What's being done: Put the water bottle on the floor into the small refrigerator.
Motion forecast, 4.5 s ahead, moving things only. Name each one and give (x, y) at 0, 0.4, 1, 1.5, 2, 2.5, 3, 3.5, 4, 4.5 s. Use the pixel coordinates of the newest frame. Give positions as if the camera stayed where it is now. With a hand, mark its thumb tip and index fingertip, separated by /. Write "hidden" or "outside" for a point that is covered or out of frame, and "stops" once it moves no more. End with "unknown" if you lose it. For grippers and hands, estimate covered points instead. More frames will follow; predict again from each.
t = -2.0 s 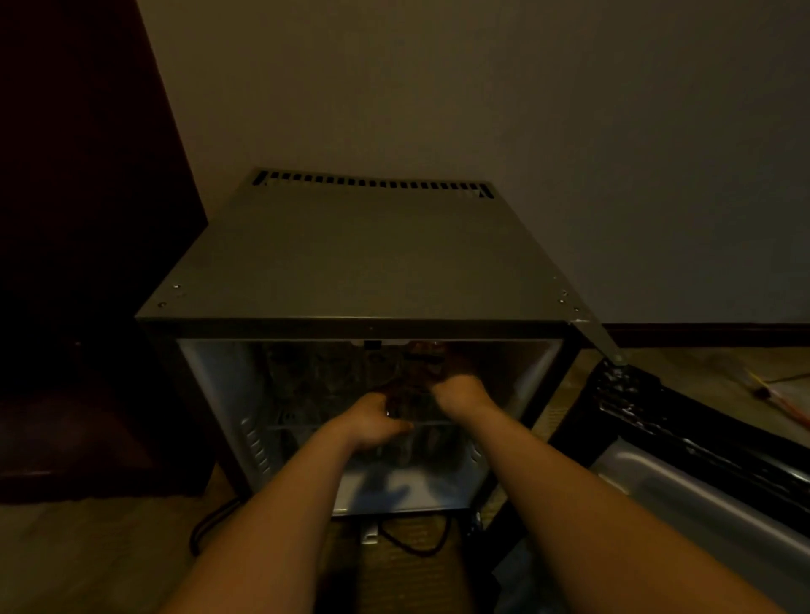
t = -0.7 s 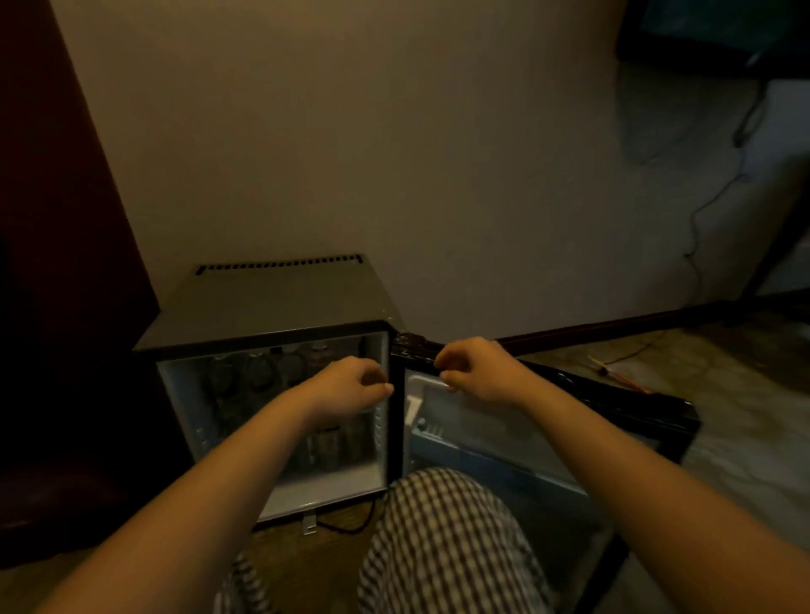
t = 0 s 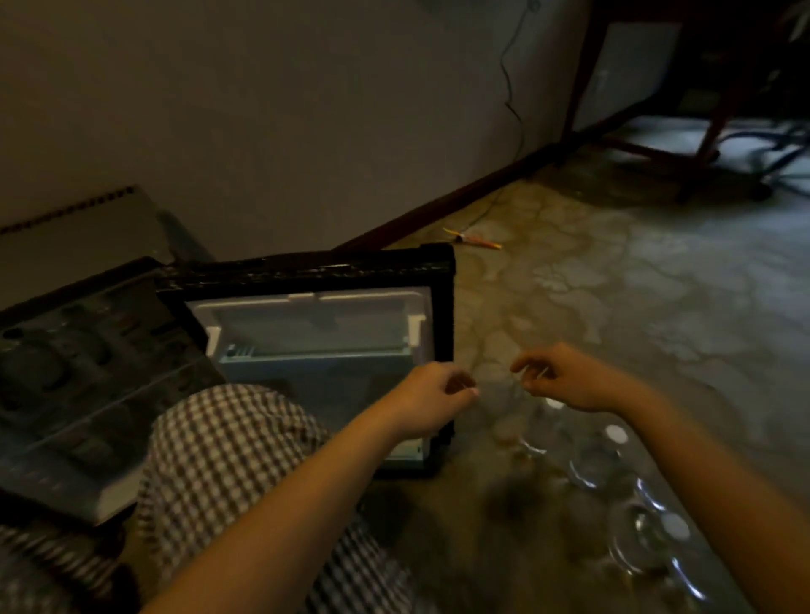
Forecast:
clear water bottle with red label: (597, 460) (597, 460) (597, 462) (512, 352) (209, 269) (46, 340) (105, 355) (150, 333) (164, 334) (163, 328)
left hand: (479, 386)/(477, 383) (516, 449)/(515, 453) (529, 469)/(522, 457) (517, 391)/(495, 330) (254, 298)/(234, 249) (77, 352)/(61, 320) (122, 361)/(117, 342) (154, 355)/(156, 346) (167, 354)/(175, 347) (157, 352)/(164, 345)
right hand: (525, 385)/(512, 371) (604, 449)/(607, 419) (598, 436)/(605, 428) (502, 300)/(513, 298) (173, 174)/(188, 182) (10, 309)/(30, 278) (84, 343)/(99, 315) (137, 328)/(162, 318) (161, 313)/(171, 298) (166, 324)/(184, 315)

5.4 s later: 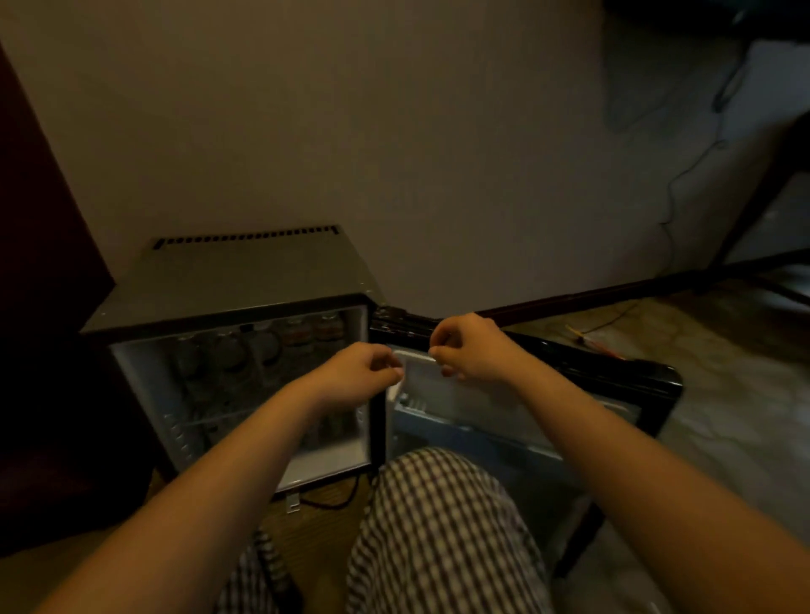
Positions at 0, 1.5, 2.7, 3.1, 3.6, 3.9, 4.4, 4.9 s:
clear water bottle with white cap: hidden outside (549, 358) (418, 411) (420, 483) (425, 477) (444, 471) (444, 477)
left hand: (403, 369)/(406, 366) outside (541, 384)/(533, 347) (441, 431)/(422, 400) (418, 483)/(411, 469) (421, 482)/(414, 458) (430, 480)/(425, 453) (433, 482)/(425, 465)
right hand: (428, 347)/(428, 348) outside (516, 281)/(536, 295) (395, 353)/(418, 357) (417, 460)/(429, 445) (427, 462)/(432, 441) (441, 450)/(450, 442) (439, 462)/(447, 443)

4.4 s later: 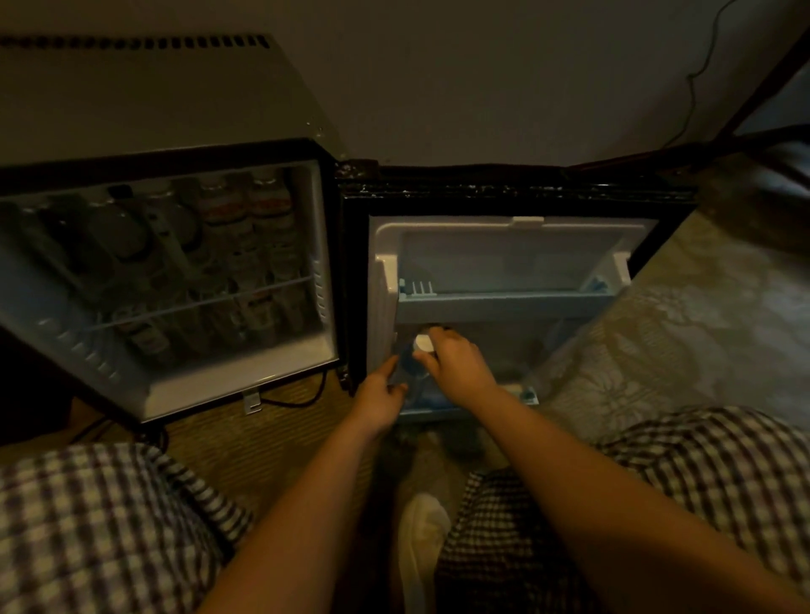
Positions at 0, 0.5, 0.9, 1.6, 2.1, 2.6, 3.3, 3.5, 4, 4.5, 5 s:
clear water bottle with white cap: outside outside outside outside outside outside outside outside (560, 334) (470, 369) (451, 379)
left hand: (402, 383)/(396, 352) (405, 384)/(395, 364) (461, 353)/(459, 368) outside outside outside outside outside (551, 349)/(539, 346) (450, 382)/(445, 357) (449, 390)/(433, 368)
right hand: (415, 352)/(426, 340) (412, 362)/(421, 339) (487, 348)/(491, 353) outside outside outside outside outside (555, 280)/(573, 275) (469, 341)/(480, 323) (448, 359)/(450, 335)

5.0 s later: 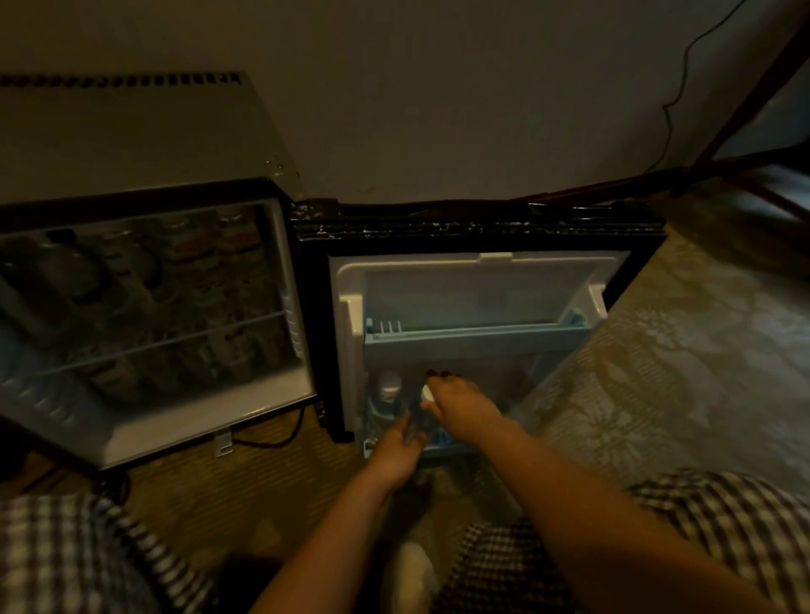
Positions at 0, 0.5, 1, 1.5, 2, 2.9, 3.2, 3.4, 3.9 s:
clear water bottle with white cap: (427, 420) (429, 400) stops
clear water bottle with white cap: outside outside outside outside outside outside outside (802, 362) (524, 390)
left hand: (424, 433)/(409, 408) (428, 403)/(429, 405) (778, 403)/(751, 424) outside outside outside outside outside (514, 388)/(499, 364)
right hand: (423, 400)/(426, 372) (464, 403)/(473, 391) (748, 415)/(720, 409) outside outside outside outside outside (534, 352)/(546, 327)

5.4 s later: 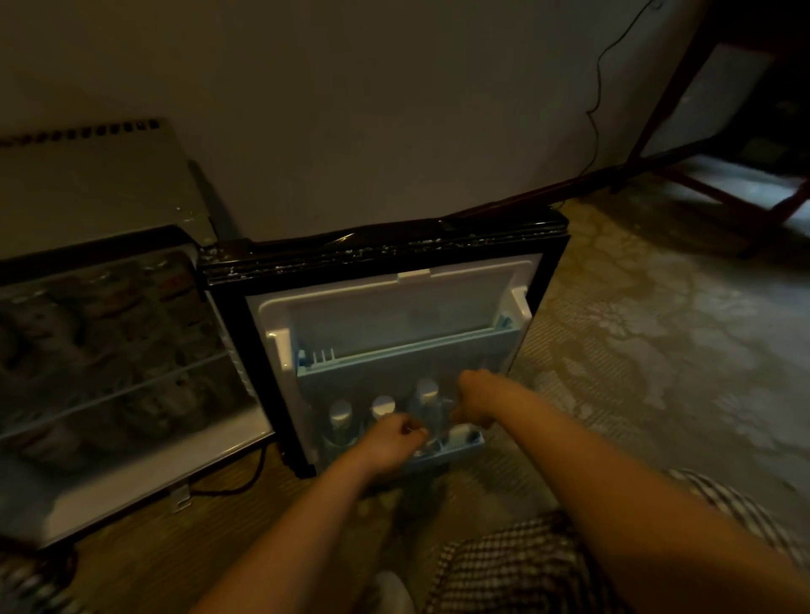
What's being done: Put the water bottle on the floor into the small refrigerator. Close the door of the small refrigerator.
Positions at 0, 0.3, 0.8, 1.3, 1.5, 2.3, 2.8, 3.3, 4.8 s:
clear water bottle with white cap: (650, 532) (650, 532) (650, 532) (650, 532) (649, 519) (759, 466) (678, 339) (501, 395) (466, 409)
left hand: (424, 430)/(430, 435) (506, 389)/(493, 400) (755, 437)/(703, 425) (693, 521)/(657, 512) (666, 540)/(630, 521) (774, 493)/(744, 438) (709, 354)/(675, 332) (509, 393)/(499, 398) (340, 357)/(336, 348)
right hand: (456, 420)/(466, 402) (547, 372)/(559, 383) (748, 454)/(739, 454) (683, 515)/(678, 490) (653, 512)/(647, 485) (786, 418)/(779, 408) (706, 270)/(699, 263) (517, 366)/(511, 343) (395, 331)/(379, 310)

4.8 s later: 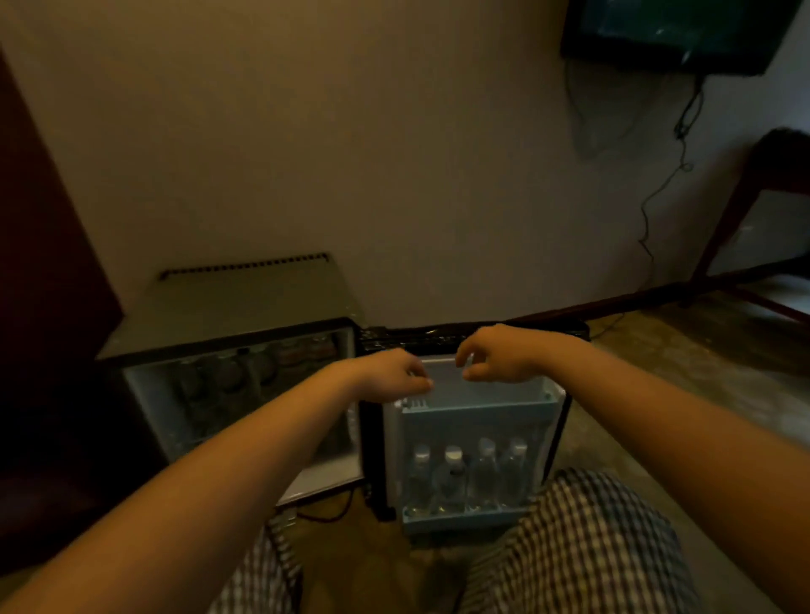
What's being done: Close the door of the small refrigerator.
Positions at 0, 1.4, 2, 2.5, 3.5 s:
black mini fridge door with shelves: (475, 424) (472, 407) (482, 453) (405, 506) (273, 424)
left hand: (434, 385)/(429, 385) (456, 320)/(455, 331) (450, 343)/(447, 337) (391, 390)/(366, 358) (212, 376)/(212, 315)
right hand: (462, 374)/(453, 367) (451, 305)/(460, 333) (461, 361)/(450, 360) (408, 400)/(405, 407) (250, 375)/(263, 392)

